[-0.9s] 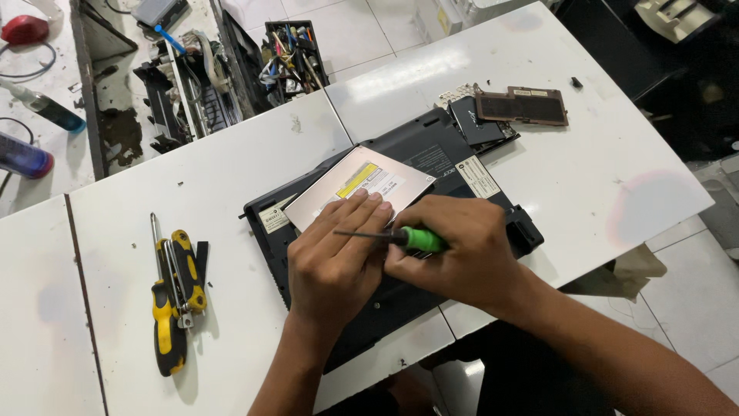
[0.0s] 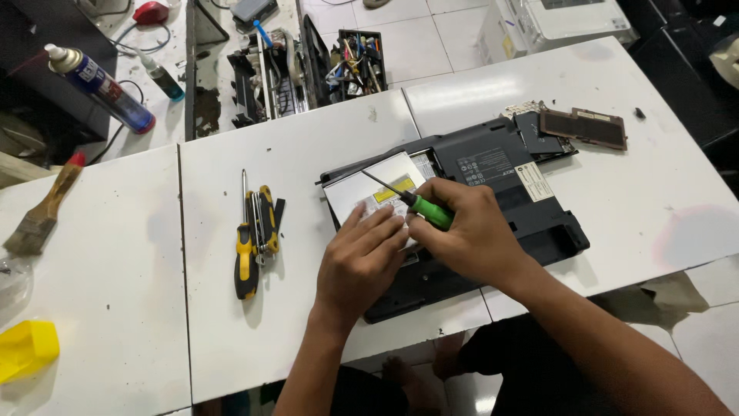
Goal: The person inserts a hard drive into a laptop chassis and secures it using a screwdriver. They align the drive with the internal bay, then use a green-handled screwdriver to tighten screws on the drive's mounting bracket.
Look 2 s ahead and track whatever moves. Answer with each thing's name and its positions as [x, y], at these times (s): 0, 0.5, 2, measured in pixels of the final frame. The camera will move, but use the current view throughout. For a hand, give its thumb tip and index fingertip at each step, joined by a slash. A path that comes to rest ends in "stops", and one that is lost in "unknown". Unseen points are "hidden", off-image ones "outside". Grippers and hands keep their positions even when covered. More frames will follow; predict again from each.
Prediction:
silver optical drive with yellow label: [375, 201] [387, 205] [254, 259]
green-handled screwdriver: [416, 202] [441, 161] [320, 247]
left hand: [406, 241]/[413, 231] [401, 241]/[393, 223] [266, 260]/[241, 259]
right hand: [409, 217]/[412, 211] [430, 179]/[417, 185] [327, 253]/[326, 240]

